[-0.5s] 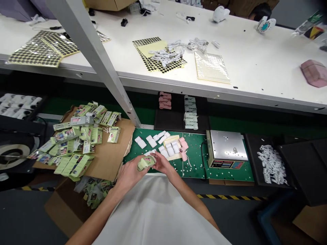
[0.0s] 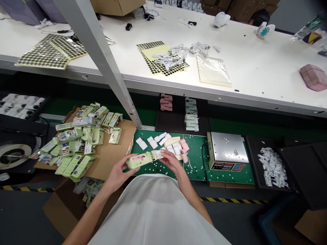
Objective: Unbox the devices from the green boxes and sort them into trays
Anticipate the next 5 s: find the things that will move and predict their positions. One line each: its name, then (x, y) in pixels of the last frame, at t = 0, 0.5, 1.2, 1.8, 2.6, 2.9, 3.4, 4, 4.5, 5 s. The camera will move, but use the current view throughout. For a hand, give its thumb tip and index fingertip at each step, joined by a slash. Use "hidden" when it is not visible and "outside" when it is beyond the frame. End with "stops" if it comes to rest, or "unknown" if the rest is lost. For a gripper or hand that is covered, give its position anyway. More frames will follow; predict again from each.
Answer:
green product box: (140, 160) (142, 160) (141, 162) (145, 166) (144, 165) (146, 167) (147, 166) (136, 184) (126, 185) (127, 183)
pink handheld fan: (158, 154) (159, 152) (161, 154) (155, 161) (160, 155) (158, 157) (157, 157) (158, 160) (149, 159) (150, 160)
white translucent wrapping bag: (158, 154) (158, 152) (159, 154) (154, 161) (159, 155) (157, 157) (155, 157) (156, 161) (148, 160) (149, 160)
left hand: (140, 167)/(137, 156) (141, 168)/(142, 156) (141, 167)/(142, 156) (149, 169)/(148, 156) (146, 169)/(148, 163) (148, 171)/(151, 162) (149, 170)/(149, 167) (156, 169)/(158, 162) (146, 162)/(147, 162) (144, 160)/(147, 159)
right hand: (160, 153)/(160, 151) (163, 148)/(161, 145) (161, 156)/(161, 151) (158, 154)/(157, 157) (166, 149)/(164, 152) (163, 151)/(160, 155) (162, 151)/(161, 155) (158, 147)/(154, 152) (150, 152)/(147, 155) (149, 152)/(145, 157)

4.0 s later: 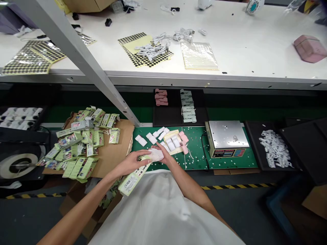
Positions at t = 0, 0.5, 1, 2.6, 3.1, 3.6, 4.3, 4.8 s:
green product box: (134, 177) (124, 179) (125, 177) hidden (116, 167) (124, 168) (137, 152) (144, 143)
pink handheld fan: (156, 154) (149, 154) (149, 155) hidden hidden (159, 107) stops
white translucent wrapping bag: (153, 155) (145, 155) (146, 155) hidden (130, 150) (137, 143) (154, 150) (151, 141)
left hand: (152, 161)/(154, 155) (141, 156)/(144, 157) (139, 154)/(144, 153) unknown
right hand: (155, 142)/(152, 147) (148, 147)/(145, 150) (147, 148)/(144, 152) unknown

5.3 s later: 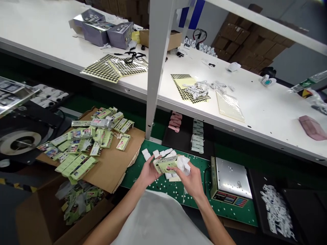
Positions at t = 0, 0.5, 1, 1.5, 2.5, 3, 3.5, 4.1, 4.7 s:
green product box: (166, 164) (184, 159) (184, 160) (181, 164) (182, 161) (180, 159) (169, 158) (158, 164) (67, 227)
white translucent wrapping bag: (183, 164) (198, 174) (197, 177) (196, 179) (196, 179) (195, 177) (180, 175) (161, 181) (91, 225)
yellow leaflet and cable packet: hidden hidden hidden hidden (168, 168) (161, 170) (144, 171) (98, 189) outside
left hand: (156, 156)/(161, 156) (169, 167)/(171, 161) (169, 164)/(175, 162) (168, 173)/(168, 175) (164, 170)/(169, 174) (153, 173)/(159, 172) (147, 175)/(151, 169) (99, 187)/(107, 183) outside
right hand: (175, 166)/(178, 156) (193, 159)/(195, 167) (192, 159)/(192, 164) (189, 160)/(191, 166) (187, 158)/(187, 163) (188, 155)/(189, 159) (173, 155)/(176, 160) (159, 154)/(160, 158) (82, 207)/(90, 208)

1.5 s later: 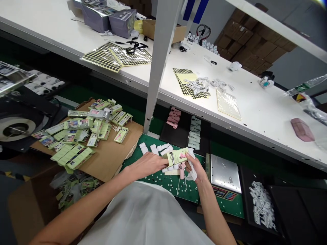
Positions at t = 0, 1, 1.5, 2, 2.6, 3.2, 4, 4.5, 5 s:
green product box: (178, 157) (179, 154) (177, 152) (166, 151) (155, 156) (63, 213) hidden hidden hidden
white translucent wrapping bag: (192, 170) (192, 168) (192, 166) (179, 165) (165, 167) (97, 204) (69, 227) hidden hidden
yellow leaflet and cable packet: hidden (165, 158) (159, 160) (143, 160) (97, 175) outside outside hidden hidden
left hand: (165, 165)/(164, 167) (162, 161)/(166, 165) (151, 163)/(156, 162) (145, 164)/(149, 159) (97, 174)/(105, 170) outside (55, 243)/(69, 231) unknown
right hand: (185, 153)/(186, 159) (184, 151)/(183, 156) (185, 148)/(185, 153) (171, 148)/(172, 153) (156, 146)/(157, 150) (78, 194)/(86, 196) (56, 225)/(52, 235) (107, 188)/(108, 188) (156, 171)/(157, 173)

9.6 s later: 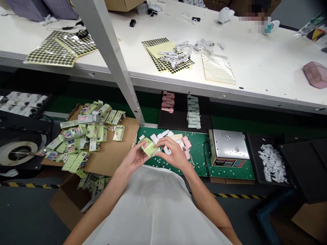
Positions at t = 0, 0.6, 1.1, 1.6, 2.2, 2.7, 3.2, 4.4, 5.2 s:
green product box: (149, 147) (150, 148) (152, 151) (150, 147) (145, 147) (152, 149) (129, 139) hidden hidden
device in white translucent bag: hidden hidden hidden hidden hidden (159, 152) (154, 147) (160, 152) (149, 158)
yellow leaflet and cable packet: hidden hidden hidden hidden hidden hidden hidden (155, 148) (144, 150)
left hand: (147, 143)/(147, 141) (150, 145)/(150, 143) (149, 143)/(152, 140) (146, 143)/(148, 139) (154, 153)/(145, 143) (162, 151)/(156, 139) (118, 133)/(117, 131) unknown
right hand: (155, 153)/(155, 147) (157, 153)/(156, 158) (163, 161)/(158, 165) (160, 154)/(158, 150) (157, 148)/(155, 146) (157, 142)/(152, 144) (159, 143)/(157, 143) (160, 149)/(159, 146) (150, 156)/(150, 147)

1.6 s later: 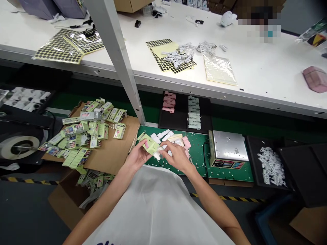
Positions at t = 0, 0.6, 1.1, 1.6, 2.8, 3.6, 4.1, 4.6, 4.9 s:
green product box: (150, 145) (146, 145) (153, 146) (131, 136) hidden hidden hidden hidden hidden
device in white translucent bag: hidden hidden (159, 150) (155, 145) (160, 151) (149, 155) (146, 158) (143, 160) (131, 166)
yellow leaflet and cable packet: hidden hidden hidden hidden (155, 147) (144, 147) (139, 154) outside hidden
left hand: (146, 140)/(149, 137) (155, 150)/(146, 140) (162, 148)/(157, 136) (120, 129)/(119, 127) unknown
right hand: (160, 151)/(159, 147) (157, 146)/(155, 144) (157, 140)/(153, 142) (159, 141)/(158, 141) (160, 147)/(159, 144) (150, 154)/(150, 145) (146, 155)/(145, 146) (140, 156)/(143, 148) (132, 160)/(130, 153)

